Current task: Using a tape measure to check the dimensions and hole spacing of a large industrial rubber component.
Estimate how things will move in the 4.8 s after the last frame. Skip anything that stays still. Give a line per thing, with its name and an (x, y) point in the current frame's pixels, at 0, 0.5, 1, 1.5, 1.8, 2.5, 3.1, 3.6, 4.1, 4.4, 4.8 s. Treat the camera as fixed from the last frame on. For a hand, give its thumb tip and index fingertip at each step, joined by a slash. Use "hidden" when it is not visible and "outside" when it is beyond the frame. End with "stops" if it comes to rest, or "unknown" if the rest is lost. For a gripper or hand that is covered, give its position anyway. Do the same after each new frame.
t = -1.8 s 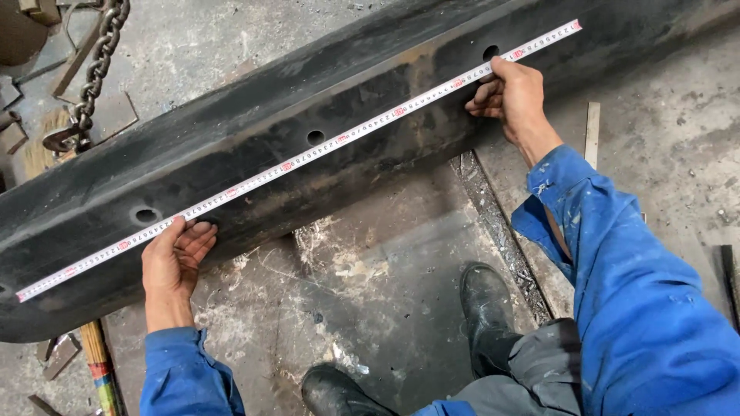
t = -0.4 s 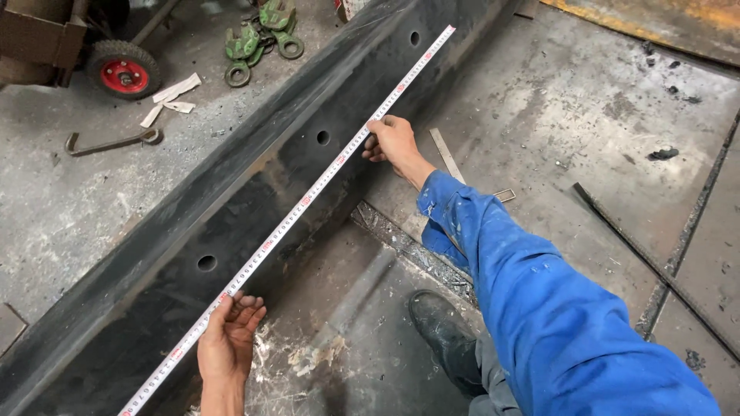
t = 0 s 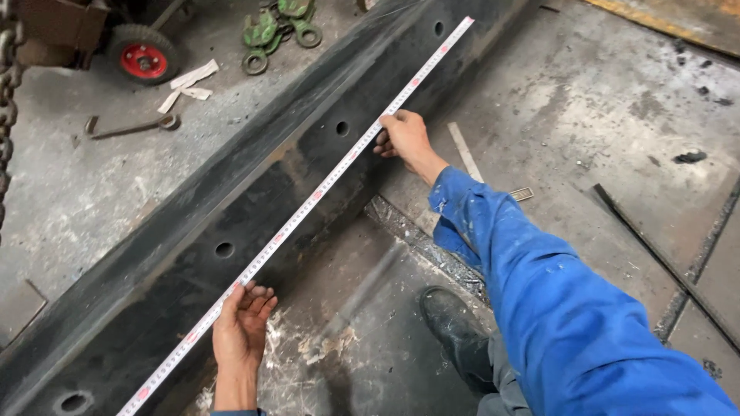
white measuring tape strip with red marks: (303, 209) (294, 211) (325, 181) (467, 127) (576, 163) (632, 105) (679, 34) (531, 221) (484, 274) (482, 239) (502, 204)
left hand: (237, 288)/(252, 285) (226, 282)/(244, 280) (277, 254)/(303, 257) (382, 96)/(362, 75) (388, 106)/(368, 75) (376, 121)/(361, 83) (737, 94)/(721, 112) (679, 321)/(657, 334) (584, 384)/(581, 405) (540, 328)/(533, 355) (558, 266)/(543, 304)
right hand: (383, 116)/(380, 124) (381, 116)/(380, 125) (401, 100)/(394, 111) (472, 119)/(465, 125) (610, 145)/(598, 152) (669, 59)/(654, 64) (685, 51)/(677, 62) (692, 69)/(673, 87) (672, 89)/(659, 103) (688, 82)/(672, 96) (690, 94)/(676, 105)

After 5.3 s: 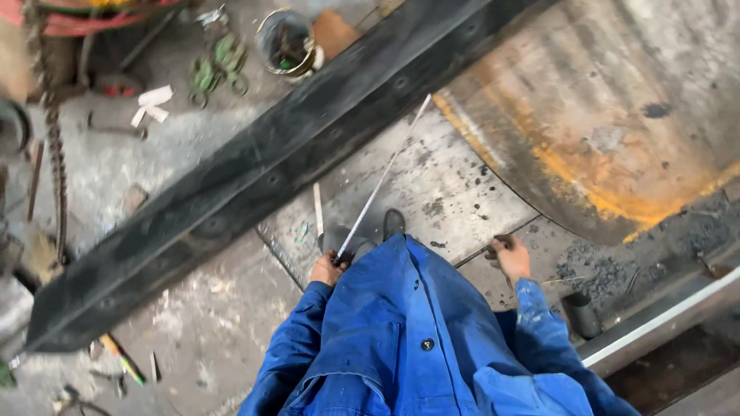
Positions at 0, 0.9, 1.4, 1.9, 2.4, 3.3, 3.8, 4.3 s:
white measuring tape strip with red marks: (356, 225) (490, 152) (480, 124) (513, 50) outside outside outside outside
small dark marker pen: hidden hidden hidden (476, 78) (486, 19) outside stops
left hand: (346, 263)/(337, 256) (447, 187)/(446, 175) (448, 154)/(447, 145) (493, 73)/(482, 73) outside outside outside outside
right hand: (491, 241)/(492, 238) (509, 256)/(510, 251) (576, 211)/(566, 203) outside/(640, 5) outside outside outside outside

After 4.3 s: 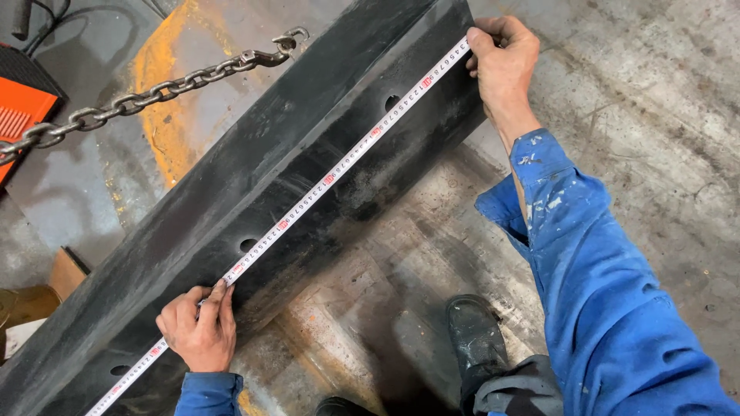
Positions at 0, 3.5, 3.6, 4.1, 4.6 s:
white measuring tape strip with red marks: (260, 247) (285, 260) (276, 266) (246, 292) (243, 277)
small dark marker pen: (202, 302) (230, 306) (225, 312) (218, 325) (195, 326)
left hand: (230, 288)/(222, 285) (245, 310)/(240, 297) (241, 312)/(236, 300) (234, 319)/(230, 310) (215, 314)/(213, 315)
right hand: (473, 30)/(472, 25) (573, 16)/(578, 1) (566, 11)/outside (495, 28)/(504, 25) (482, 62)/(491, 56)

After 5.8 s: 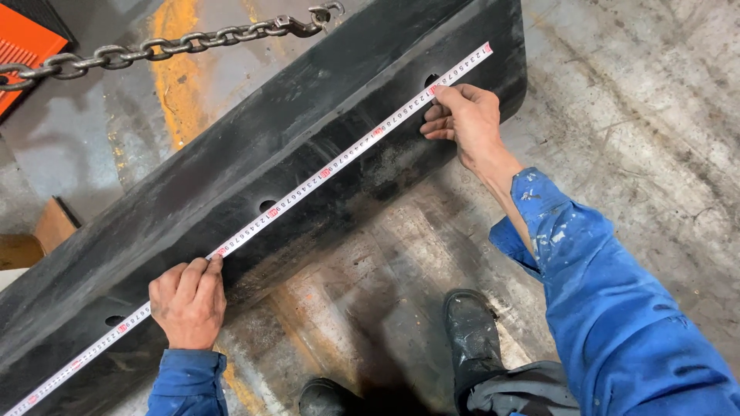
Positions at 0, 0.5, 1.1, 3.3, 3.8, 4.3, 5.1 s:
white measuring tape strip with red marks: (246, 232) (247, 235) (249, 233) (297, 241) (298, 254) (284, 257) (273, 259)
left hand: (219, 265)/(218, 259) (218, 270)/(217, 262) (221, 265)/(219, 262) (181, 328)/(174, 316) (183, 332)/(172, 313) (200, 325)/(183, 317) (193, 326)/(179, 319)

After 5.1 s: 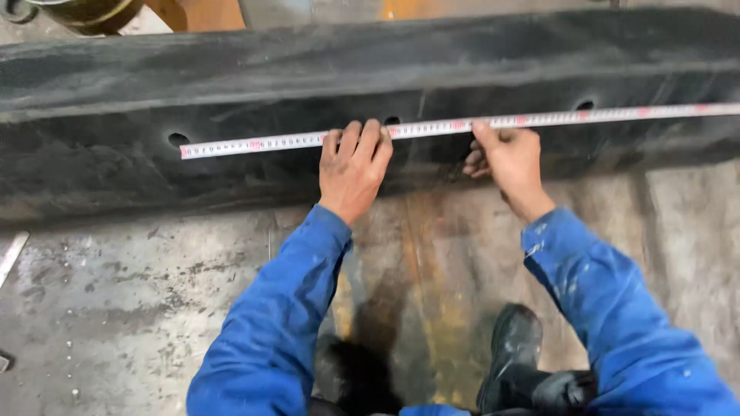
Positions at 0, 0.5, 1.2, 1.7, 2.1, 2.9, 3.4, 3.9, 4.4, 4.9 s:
white measuring tape strip with red marks: (520, 120) (536, 105) (528, 97) (528, 94) (525, 94) (471, 103) (442, 96) (480, 102) (528, 74) (457, 89)
small dark marker pen: hidden (332, 127) (329, 129) hidden hidden (306, 141) hidden hidden hidden hidden
left hand: (382, 142)/(384, 126) (341, 130)/(350, 121) (335, 135)/(344, 119) (332, 134)/(339, 118) (332, 136)/(334, 120) (314, 152)/(313, 131) (292, 149)/(287, 135) (301, 148)/(293, 134) (290, 146)/(284, 137) (280, 159)/(274, 140)
right hand: (478, 113)/(474, 133) (486, 107)/(482, 129) (478, 101)/(477, 124) (482, 97)/(482, 118) (480, 94)/(481, 114) (509, 93)/(509, 110) (553, 84)/(544, 98) (539, 89)/(536, 106) (507, 75)/(507, 95) (524, 72)/(524, 88)

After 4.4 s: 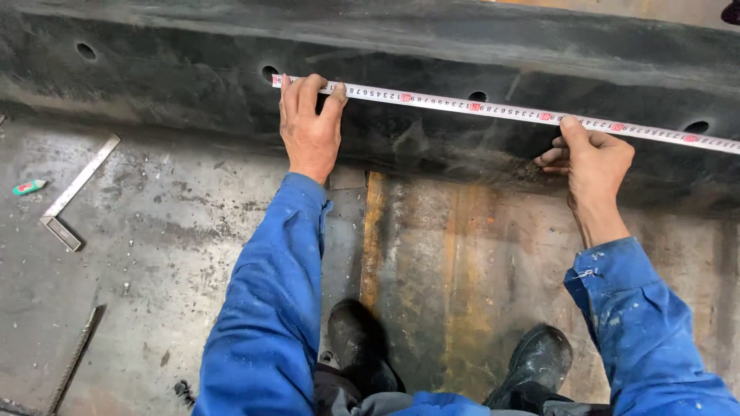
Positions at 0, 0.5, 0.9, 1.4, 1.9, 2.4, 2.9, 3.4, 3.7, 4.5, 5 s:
white measuring tape strip with red marks: (595, 124) (521, 113) (480, 107) (488, 106) (489, 106) (500, 102) (489, 110) (502, 122) (551, 151) (600, 178) (588, 181)
left hand: (342, 98)/(342, 87) (328, 107)/(332, 85) (322, 108)/(327, 90) (331, 106)/(335, 88) (334, 107)/(332, 85) (332, 107)/(333, 85) (329, 111)/(330, 90) (335, 107)/(332, 87) (325, 108)/(318, 93) (324, 99)/(321, 87) (319, 85)/(320, 86)
right hand: (568, 120)/(558, 139) (578, 126)/(569, 142) (584, 130)/(570, 142) (593, 129)/(581, 143) (595, 130)/(581, 143) (606, 139)/(590, 142) (593, 151)/(580, 152) (589, 147)/(576, 160) (552, 146)/(544, 159) (550, 161)/(534, 176) (555, 167)/(535, 184)

